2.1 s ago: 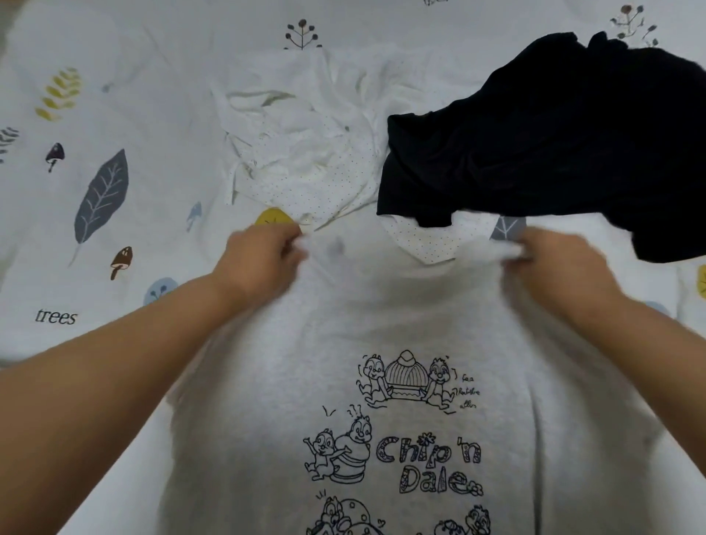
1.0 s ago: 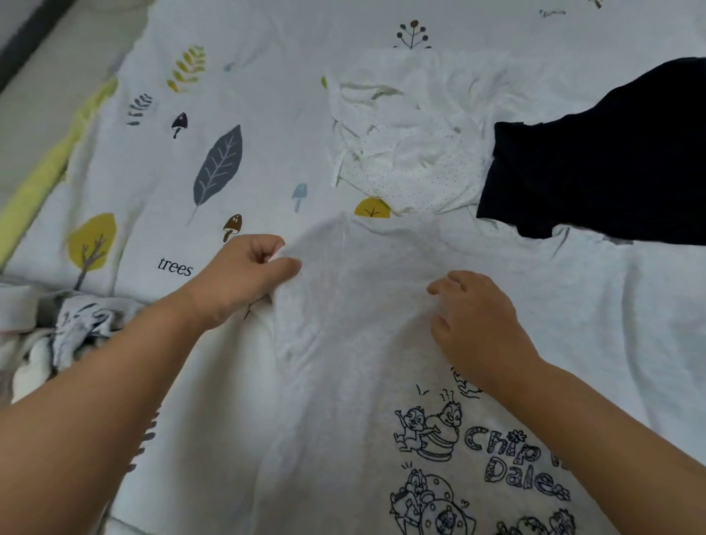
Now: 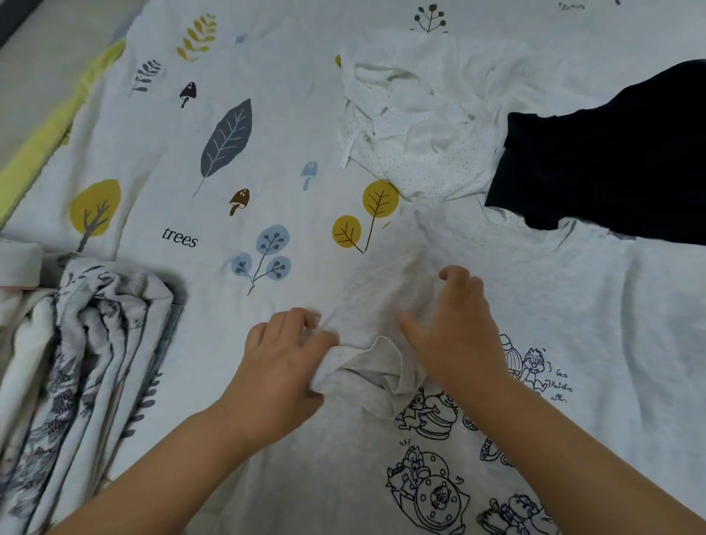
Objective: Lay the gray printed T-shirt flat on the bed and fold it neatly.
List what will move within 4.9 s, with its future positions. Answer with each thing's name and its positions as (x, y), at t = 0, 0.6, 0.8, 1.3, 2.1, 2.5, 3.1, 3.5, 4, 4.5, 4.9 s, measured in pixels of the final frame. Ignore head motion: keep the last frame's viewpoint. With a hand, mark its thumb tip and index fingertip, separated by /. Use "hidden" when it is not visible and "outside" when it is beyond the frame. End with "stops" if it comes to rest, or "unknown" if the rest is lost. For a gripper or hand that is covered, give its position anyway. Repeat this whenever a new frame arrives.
gray printed T-shirt: (474, 430) (475, 424) (473, 421) (463, 420) (443, 453) (437, 407) (516, 467) (495, 454) (484, 447) (502, 451) (501, 452)
left hand: (316, 409)/(331, 351) (295, 359)/(289, 345) (306, 346)/(299, 356) (302, 339)/(289, 307) (357, 412)/(367, 364) (526, 424)/(541, 373) (553, 331)/(560, 330) (551, 335)/(521, 289) (535, 278)/(509, 263) (662, 257)/(678, 225) (642, 323)/(608, 331)
right hand: (395, 305)/(437, 266) (417, 271)/(432, 269) (406, 252)/(414, 263) (379, 245)/(409, 229) (438, 356)/(430, 329) outside (587, 461)/(560, 439) (590, 416)/(577, 380) (574, 397)/(592, 393) outside (688, 407)/outside

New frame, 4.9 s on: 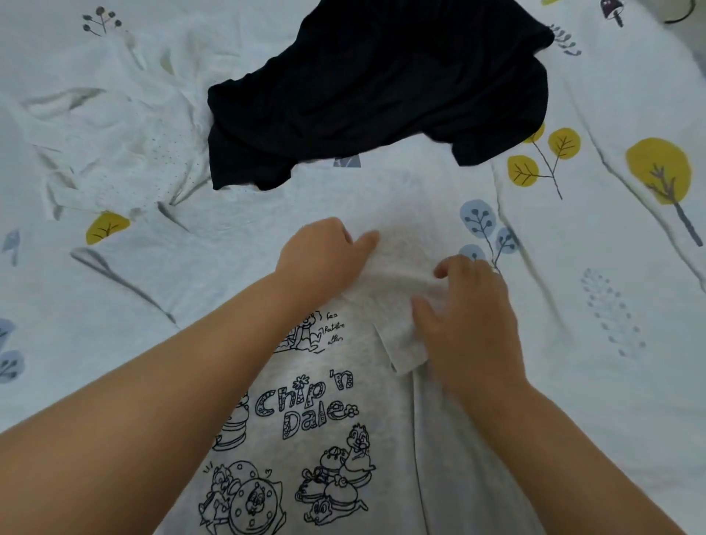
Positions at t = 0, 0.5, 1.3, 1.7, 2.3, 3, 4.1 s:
gray printed T-shirt: (281, 425) (289, 432) (289, 469) (273, 532) outside (261, 366) (286, 316)
left hand: (372, 232)/(350, 254) (347, 299)/(347, 247) outside outside outside (55, 391)/(73, 361) (86, 422)/(41, 440)
right hand: (416, 289)/(433, 268) (378, 312)/(393, 266) (479, 499)/(494, 419) outside outside (470, 313)/(451, 304) (445, 330)/(484, 310)

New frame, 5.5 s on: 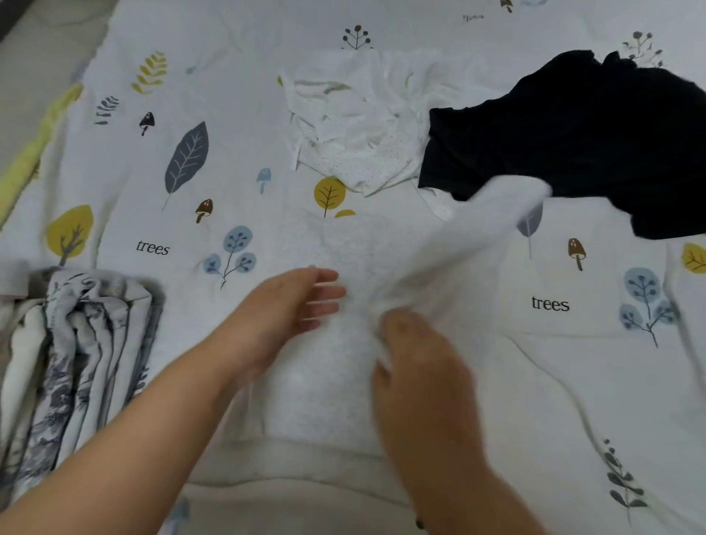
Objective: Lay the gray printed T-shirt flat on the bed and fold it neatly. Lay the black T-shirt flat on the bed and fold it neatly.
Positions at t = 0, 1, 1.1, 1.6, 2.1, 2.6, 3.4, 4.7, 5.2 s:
gray printed T-shirt: (381, 309) (352, 328) (355, 328) (351, 299) (366, 257) (362, 272) hidden outside outside
left hand: (317, 266)/(342, 275) (299, 427)/(265, 332) (278, 480)/(285, 359) (254, 324)/(270, 316) (314, 233)/(271, 223) (318, 267)/(302, 240) unknown
right hand: (380, 377)/(373, 337) (396, 462)/(396, 394) (426, 504)/(410, 406) (440, 328)/(442, 348) (429, 250)/(450, 254) (426, 276)/(426, 271) unknown

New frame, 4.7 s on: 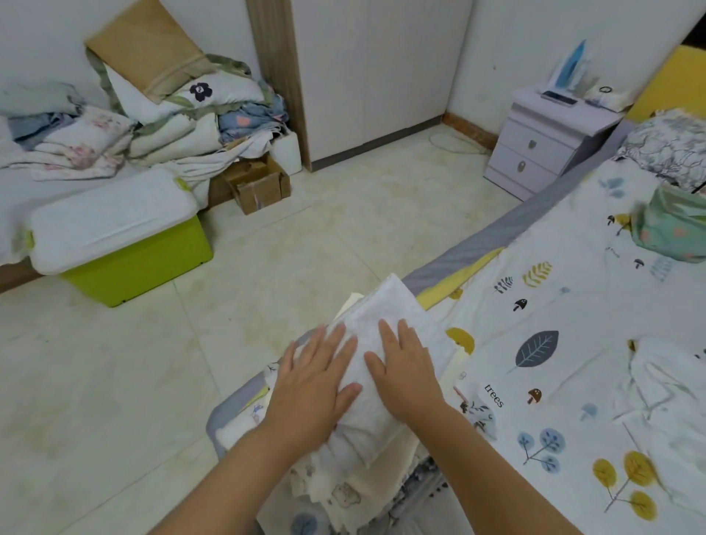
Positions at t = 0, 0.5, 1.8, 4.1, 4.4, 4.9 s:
gray printed T-shirt: (364, 370) (384, 366) hidden hidden hidden hidden
left hand: (370, 377)/(354, 338) (372, 373)/(361, 358) outside unknown
right hand: (368, 349)/(383, 314) (439, 404)/(435, 386) outside unknown

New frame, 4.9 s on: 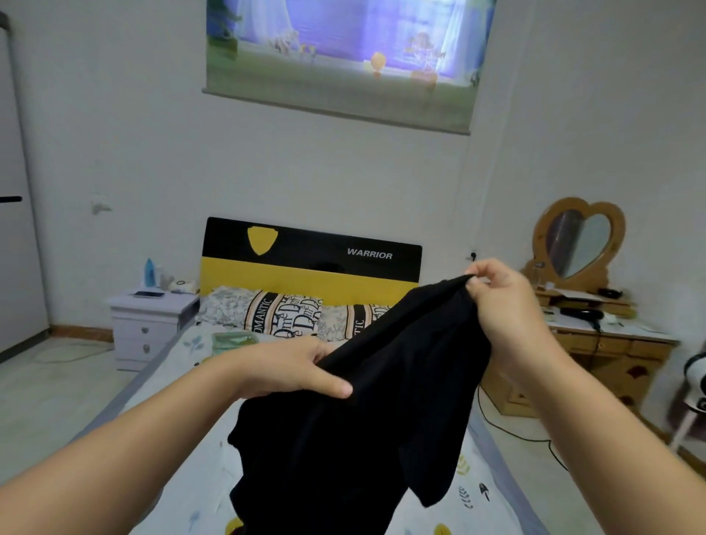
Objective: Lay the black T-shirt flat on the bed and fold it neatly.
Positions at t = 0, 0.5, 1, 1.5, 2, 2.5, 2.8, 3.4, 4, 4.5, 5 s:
black T-shirt: (353, 441) (343, 462) (318, 445) (322, 477) (350, 470) outside outside outside outside outside outside
left hand: (355, 394)/(366, 387) (325, 295)/(336, 319) (373, 259)/(378, 287) (264, 357)/(249, 331) (254, 338)/(247, 351) (279, 436)/(273, 403) (259, 415)/(263, 430) (184, 458)/(166, 499) (212, 461)/(187, 487) outside outside
right hand: (471, 281)/(456, 281) (450, 369)/(440, 367) (354, 411)/(344, 403) (461, 347)/(440, 351) (470, 346)/(482, 364) (477, 397)/(479, 426) (463, 436)/(458, 435) (467, 508)/outside (440, 495)/(455, 518) outside outside

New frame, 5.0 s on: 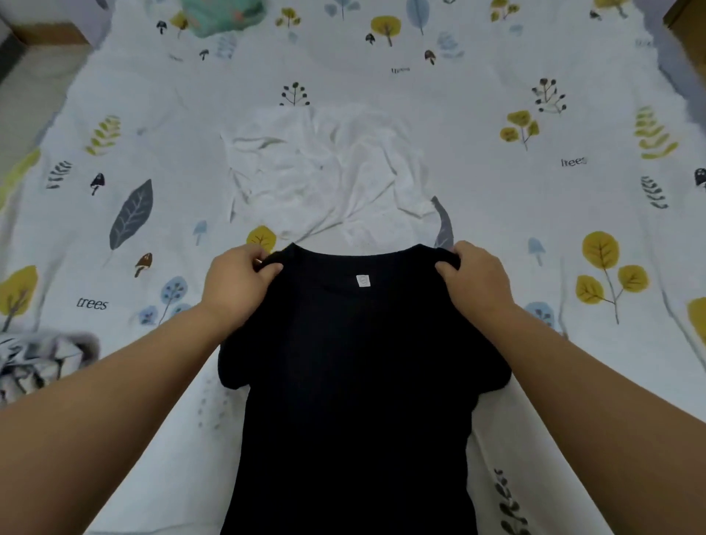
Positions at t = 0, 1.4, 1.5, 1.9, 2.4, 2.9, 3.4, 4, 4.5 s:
black T-shirt: (359, 414) (360, 403) (360, 400) (359, 399) (363, 367) (361, 388) (355, 417) (340, 472) (337, 471)
left hand: (276, 259)/(268, 267) (216, 317)/(215, 314) (239, 304)/(234, 304) (264, 278)/(257, 280) (255, 222)/(253, 224) (303, 286)/(284, 254) (253, 456)/(246, 425) outside outside
right hand: (439, 259)/(448, 264) (506, 315)/(506, 312) (483, 306)/(481, 294) (439, 277)/(448, 273) (438, 226)/(448, 224) (391, 284)/(404, 252) (445, 470)/(462, 430) outside outside

